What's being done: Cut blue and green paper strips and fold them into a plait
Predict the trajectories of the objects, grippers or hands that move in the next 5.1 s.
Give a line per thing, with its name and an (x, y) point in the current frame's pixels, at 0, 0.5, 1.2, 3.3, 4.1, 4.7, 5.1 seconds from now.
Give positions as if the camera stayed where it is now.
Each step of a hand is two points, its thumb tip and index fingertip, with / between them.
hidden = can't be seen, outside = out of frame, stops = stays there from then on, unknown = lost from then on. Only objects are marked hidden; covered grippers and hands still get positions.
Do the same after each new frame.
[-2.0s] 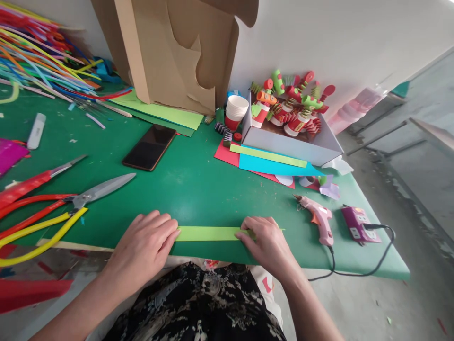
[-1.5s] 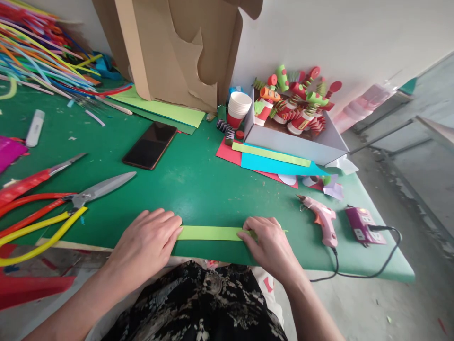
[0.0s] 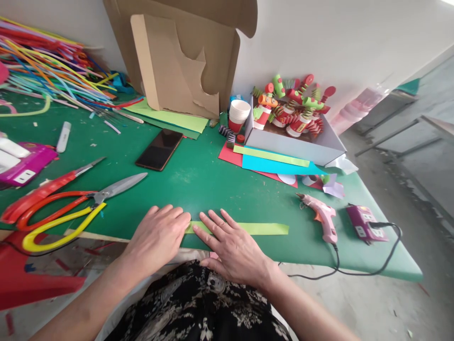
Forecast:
folded light green paper strip: (236, 228) (236, 228) (236, 228) (226, 231) (233, 230) (225, 233) (228, 231)
left hand: (184, 220)/(183, 233) (207, 268)/(210, 234) (194, 258)/(192, 225) unknown
right hand: (197, 267)/(192, 228) (198, 265)/(193, 229) (199, 268)/(191, 227) (272, 258)/(280, 222) (184, 280)/(208, 225) (204, 266)/(225, 222) (217, 271)/(228, 229)

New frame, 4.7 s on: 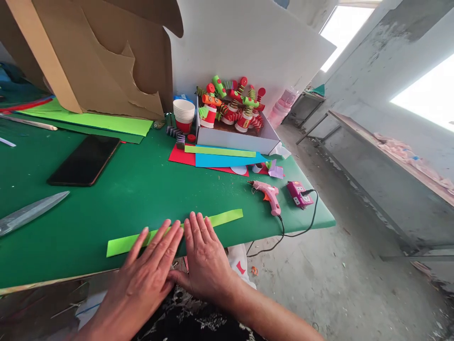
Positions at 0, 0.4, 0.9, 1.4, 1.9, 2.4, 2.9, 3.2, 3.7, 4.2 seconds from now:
left hand: (176, 265)/(182, 230) (184, 263)/(189, 229) (181, 260)/(189, 228) (181, 259)/(190, 228) (183, 260)/(191, 228) (180, 259)/(190, 229) (181, 259)/(191, 228) (182, 260)/(190, 229) (176, 259)/(189, 230) (122, 268)/(132, 237)
right hand: (162, 272)/(182, 222) (177, 272)/(184, 228) (183, 276)/(190, 231) (188, 270)/(193, 228) (202, 258)/(207, 222) (214, 247)/(223, 211) (189, 266)/(199, 223) (219, 242)/(225, 210) (205, 256)/(215, 214) (225, 233)/(229, 206)

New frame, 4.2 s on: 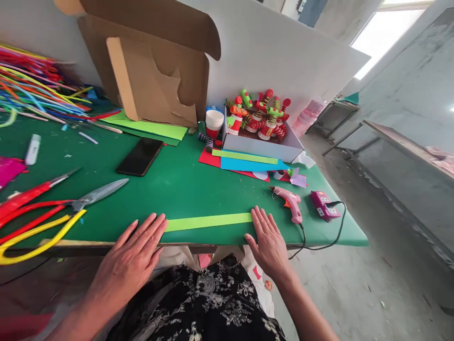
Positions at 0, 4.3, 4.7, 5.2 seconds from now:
folded light green paper strip: (202, 222) (227, 292) (208, 246) (206, 200)
left hand: (159, 245)/(170, 220) (171, 325)/(166, 327) (153, 270)/(136, 282) (176, 194)/(163, 200)
right hand: (244, 233)/(250, 208) (282, 280)/(259, 261) (273, 246)/(290, 225) (206, 202)/(205, 191)

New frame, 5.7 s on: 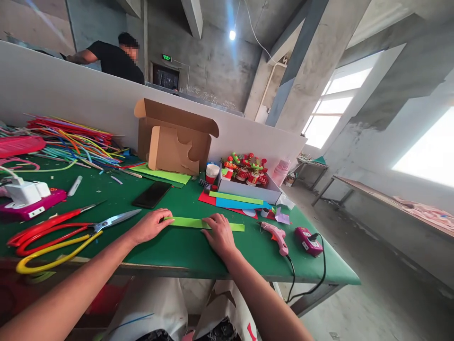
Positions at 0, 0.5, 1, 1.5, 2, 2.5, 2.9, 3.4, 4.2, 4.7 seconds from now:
folded light green paper strip: (201, 224) (202, 224) (203, 224) (200, 227) (200, 227) (198, 237) (197, 239) (195, 238) (195, 241) (195, 242)
left hand: (175, 218)/(167, 224) (174, 217)/(167, 224) (193, 227)/(194, 236) (163, 232)/(174, 235) (174, 234)/(181, 239) (186, 244)/(198, 243) (147, 246)/(168, 242) (176, 245)/(185, 247) (176, 233)/(166, 246) (174, 234)/(165, 244)
right hand: (203, 229)/(201, 221) (204, 229)/(204, 224) (204, 228)/(203, 234) (222, 230)/(220, 237) (212, 234)/(211, 241) (198, 244)/(194, 247) (224, 245)/(220, 248) (199, 246)/(196, 246) (212, 242)/(214, 246) (213, 242)/(215, 244)

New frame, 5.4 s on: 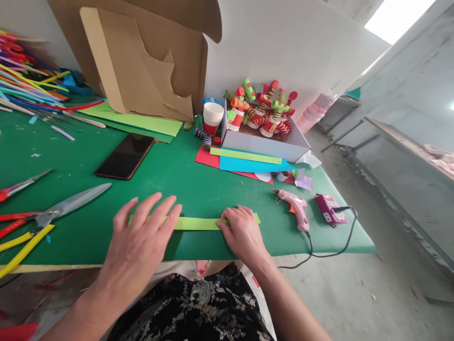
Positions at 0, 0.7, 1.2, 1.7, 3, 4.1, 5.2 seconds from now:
folded light green paper strip: (197, 224) (199, 226) (199, 225) (198, 225) (194, 226) (200, 223) (207, 224)
left hand: (171, 224)/(184, 210) (207, 250)/(223, 228) (207, 247)/(222, 227) (216, 253)/(222, 230) (212, 250)/(222, 231) (186, 263)/(184, 224) (215, 267)/(209, 222)
right hand: (220, 220)/(221, 224) (249, 227)/(251, 228) (253, 222)/(254, 225) (260, 220)/(258, 211) (259, 248)/(254, 229) (229, 250)/(226, 225) (230, 248)/(227, 225)

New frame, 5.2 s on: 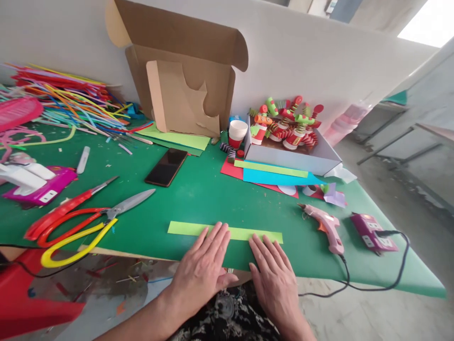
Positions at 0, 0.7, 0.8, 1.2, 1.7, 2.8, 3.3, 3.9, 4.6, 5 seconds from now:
folded light green paper strip: (231, 233) (224, 233) (224, 233) (220, 233) (215, 233) (220, 233) (220, 233) (225, 235) (218, 232) (216, 233)
left hand: (238, 278)/(233, 231) (180, 251)/(181, 217) (219, 267)/(218, 226) (193, 260)/(194, 223) (186, 265)/(189, 226) (196, 267)/(195, 225) (185, 265)/(186, 227) (246, 276)/(247, 231) (189, 261)/(189, 225) (186, 263)/(187, 226)
right hand: (253, 261)/(250, 236) (253, 260)/(248, 236) (253, 260)/(248, 236) (250, 256)/(246, 235) (193, 280)/(205, 234) (251, 261)/(250, 233) (168, 283)/(185, 232) (254, 272)/(262, 237) (218, 249)/(233, 211) (195, 276)/(208, 229)

